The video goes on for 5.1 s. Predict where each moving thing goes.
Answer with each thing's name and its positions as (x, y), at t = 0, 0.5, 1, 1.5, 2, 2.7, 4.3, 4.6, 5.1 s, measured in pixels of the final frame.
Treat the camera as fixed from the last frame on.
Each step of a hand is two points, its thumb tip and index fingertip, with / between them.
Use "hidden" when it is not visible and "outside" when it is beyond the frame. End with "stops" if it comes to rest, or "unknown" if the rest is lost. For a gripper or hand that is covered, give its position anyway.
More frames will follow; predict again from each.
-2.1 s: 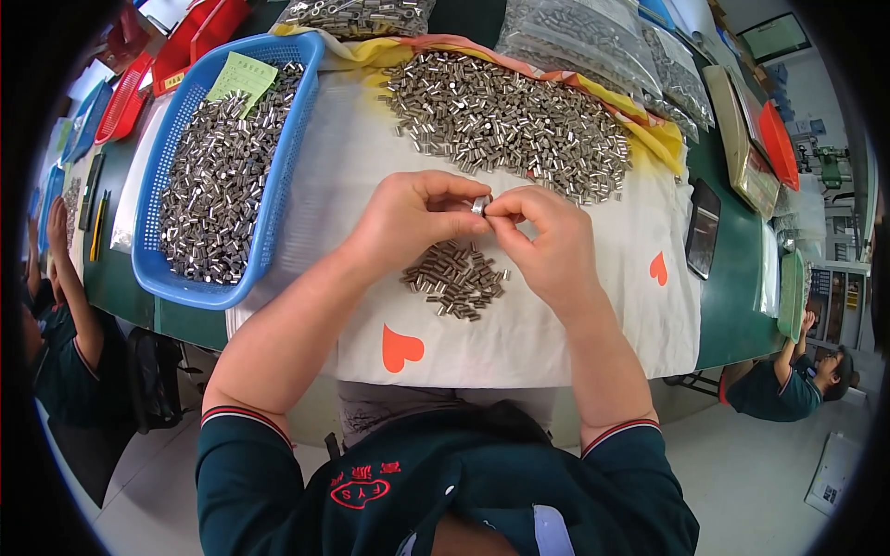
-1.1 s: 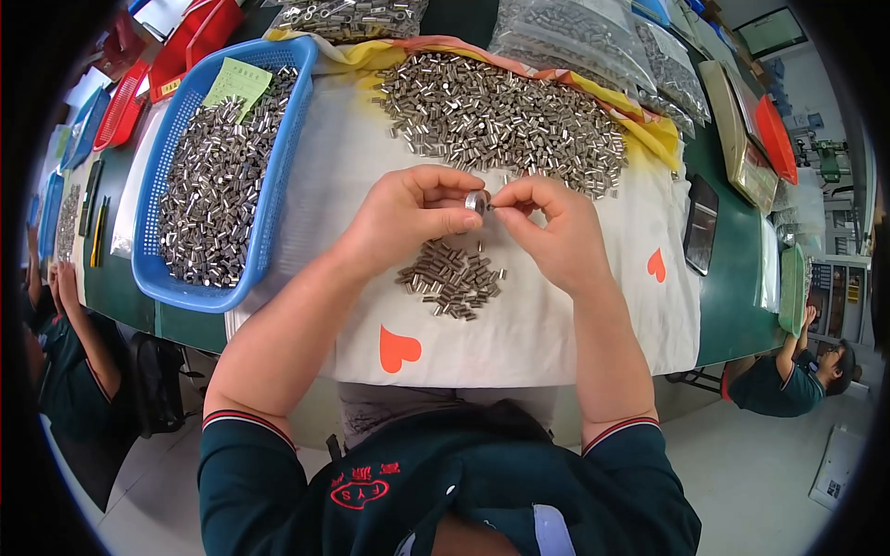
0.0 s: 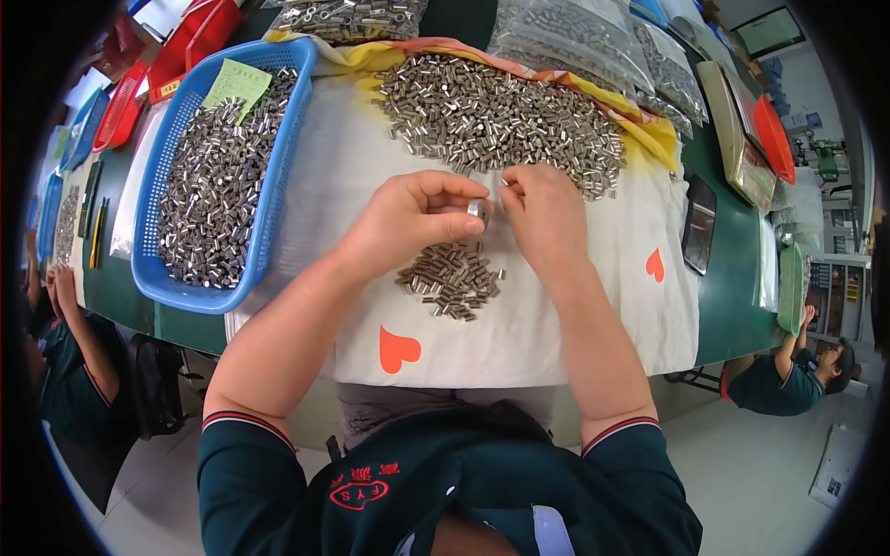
round metal ring gauge: (477, 210) (476, 202) (475, 197) (477, 196) (477, 206) (470, 233) stops
left hand: (474, 222)/(483, 194) (472, 218)/(477, 188) (473, 212)/(476, 183) (475, 212)/(478, 183) (473, 223)/(478, 191) (465, 251)/(474, 219) (470, 240)/(476, 210) (473, 242)/(479, 212) (473, 248)/(481, 220)
right hand: (507, 187)/(511, 184) (497, 213)/(493, 204) (503, 238)/(506, 229) (520, 215)/(515, 207) (497, 219)/(498, 211) (487, 241)/(488, 230) (496, 233)/(499, 227) (494, 260)/(503, 255) (512, 237)/(513, 231)

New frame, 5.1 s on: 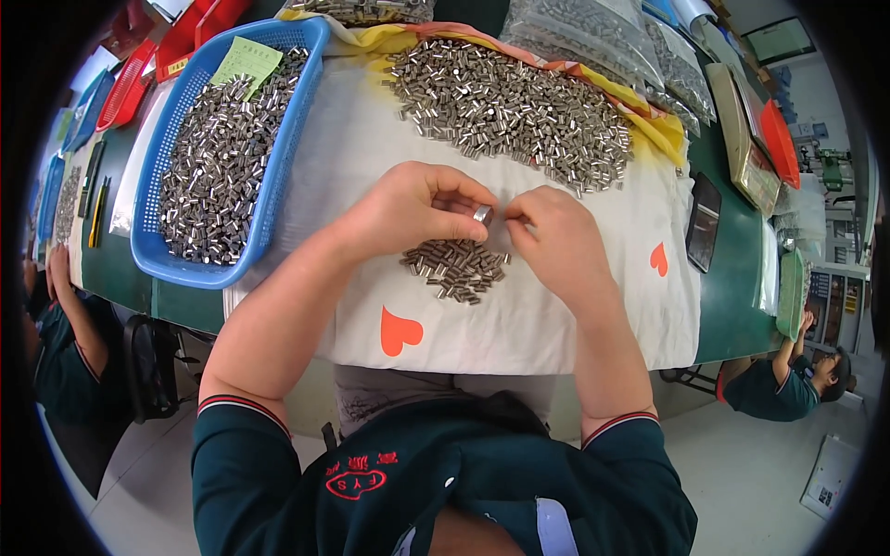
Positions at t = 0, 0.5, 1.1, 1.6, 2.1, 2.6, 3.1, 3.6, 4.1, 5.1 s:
round metal ring gauge: (483, 214) (485, 204) (483, 216) (480, 209) (487, 206) (488, 220) (483, 205) (479, 200) (476, 227) (501, 221)
left hand: (480, 232)/(489, 205) (481, 220)/(488, 194) (478, 229)/(485, 201) (477, 226)/(487, 200) (483, 223)/(488, 197) (478, 236)/(487, 207) (478, 220)/(487, 193) (480, 217)/(483, 189) (467, 248)/(486, 220) (476, 199)/(493, 180)
right hand: (519, 224)/(521, 217) (503, 220)/(505, 212) (514, 239)/(513, 225) (516, 250)/(515, 241) (506, 223)/(507, 216) (514, 231)/(515, 220) (510, 221)/(506, 216) (497, 217)/(502, 207) (516, 197)/(515, 184) (507, 250)/(507, 219)

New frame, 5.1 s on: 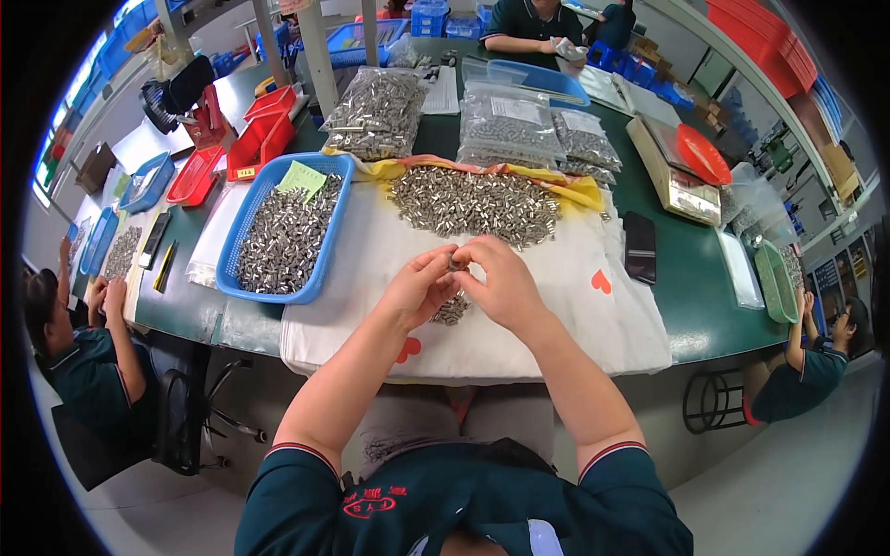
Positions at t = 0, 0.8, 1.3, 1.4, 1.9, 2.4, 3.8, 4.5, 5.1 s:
round metal ring gauge: (458, 261) (523, 283) stops
handful of small metal cylinders: (451, 307) (439, 296) (428, 306) (424, 309) (418, 312) (445, 318) (437, 320) (430, 323) (449, 387)
left hand: (445, 255)/(456, 246) (389, 375)/(406, 360) (438, 380)/(451, 382) (436, 379)/(450, 382) (434, 380)/(448, 383) (425, 379)/(439, 379) (475, 377)/(490, 384) (469, 361)/(492, 365) (457, 363)/(479, 369)
right hand: (462, 275)/(458, 256) (455, 294)/(454, 263) (439, 320)/(431, 295) (436, 323)/(431, 303) (435, 326)/(439, 318) (417, 273)/(426, 279) (475, 325)/(471, 311) (465, 397)/(459, 381) (437, 329)/(437, 315)

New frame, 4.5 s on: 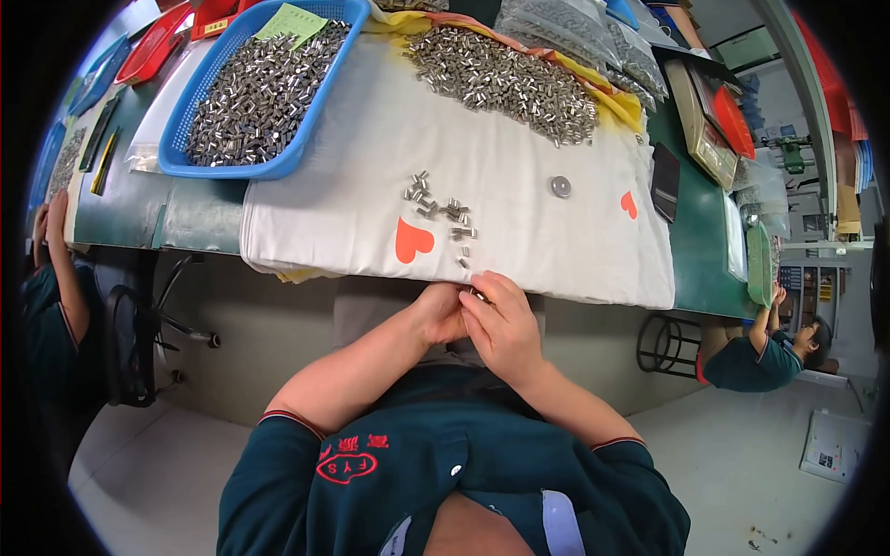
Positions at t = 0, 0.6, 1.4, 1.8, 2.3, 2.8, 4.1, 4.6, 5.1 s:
round metal ring gauge: (560, 186) (560, 186) (560, 186) (560, 186) (560, 186) (560, 186) (560, 186) (543, 190) (505, 152)
handful of small metal cylinders: (444, 214) (455, 296) (456, 298) (440, 300) (434, 310) (423, 323) hidden hidden hidden
left hand: (471, 263)/(498, 272) (458, 264)/(483, 275) (457, 266)/(482, 276) (444, 275)/(469, 280) (447, 271)/(471, 279) (425, 282)/(441, 293) (284, 41)/(292, 7) (526, 180)/(527, 161) (492, 138)/(512, 141)
right hand: (474, 310)/(472, 291) (449, 223)/(452, 206) (456, 268)/(454, 252) (413, 218)/(411, 199) (444, 313)/(437, 294) (549, 275)/(544, 260) (574, 227)/(573, 215) (539, 197)/(539, 168) (504, 173)/(517, 118)

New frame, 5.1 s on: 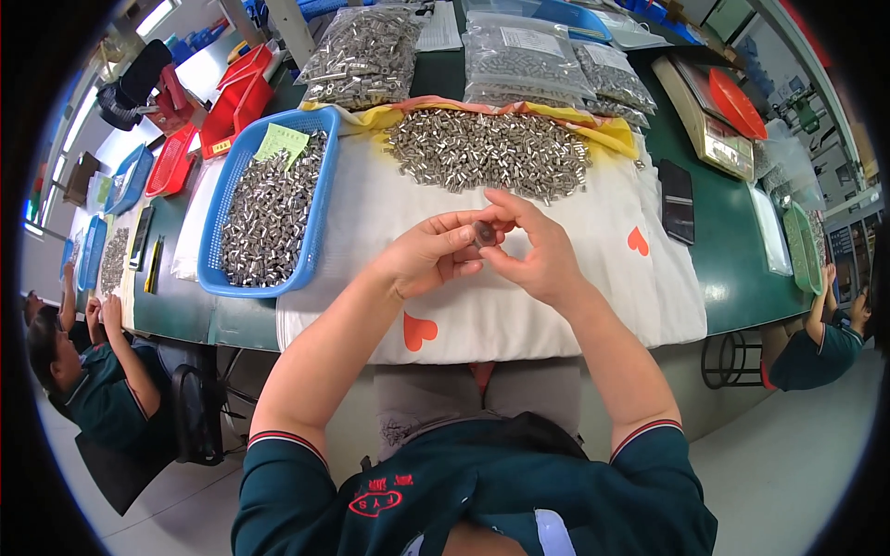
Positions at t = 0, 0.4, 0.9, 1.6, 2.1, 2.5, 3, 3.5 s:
round metal ring gauge: (483, 234) (473, 220) (469, 220) (466, 220) (472, 212) (474, 212) (485, 231) (483, 230)
small metal cylinder: hidden hidden hidden hidden (484, 213) (483, 230) (482, 251) (481, 274)
left hand: (471, 220)/(495, 215) (464, 219)/(483, 209) (457, 219)/(473, 208) (463, 220)/(474, 206) (470, 226)/(476, 204) (473, 229)/(477, 208) (485, 251)/(492, 228) (486, 249)/(491, 227)
right hand: (488, 252)/(486, 197) (482, 238)/(483, 218) (517, 248)/(516, 233) (509, 191)/(511, 192) (496, 209)/(491, 203) (488, 219)/(486, 211) (508, 201)/(510, 196) (506, 194)/(509, 190)

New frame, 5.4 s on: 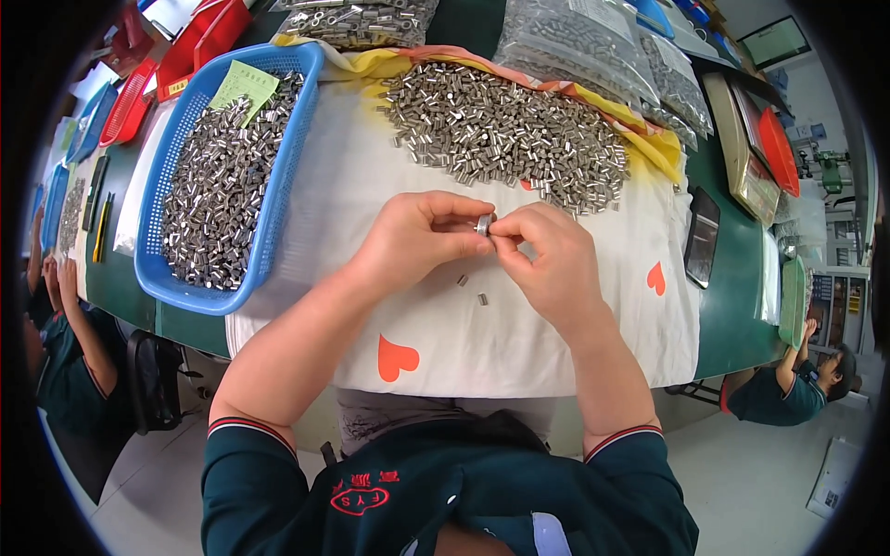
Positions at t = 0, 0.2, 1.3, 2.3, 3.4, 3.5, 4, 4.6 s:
round metal ring gauge: (485, 225) (488, 237) (488, 221) (498, 268) (486, 225) (484, 224) (497, 259) (484, 221)
small metal cylinder: hidden hidden hidden hidden hidden hidden (535, 181) (498, 221)
left hand: (484, 244)/(487, 213) (490, 255)/(496, 223) (485, 239)/(488, 207) (493, 283)/(500, 253) (483, 244)/(489, 215) (481, 243)/(486, 214) (491, 276)/(503, 245) (482, 237)/(487, 209)
right hand: (504, 240)/(503, 229) (508, 245)/(507, 229) (509, 229)/(507, 216) (508, 187)/(514, 184) (501, 239)/(502, 226) (501, 237)/(501, 225) (531, 197)/(533, 188) (509, 227)/(509, 222)

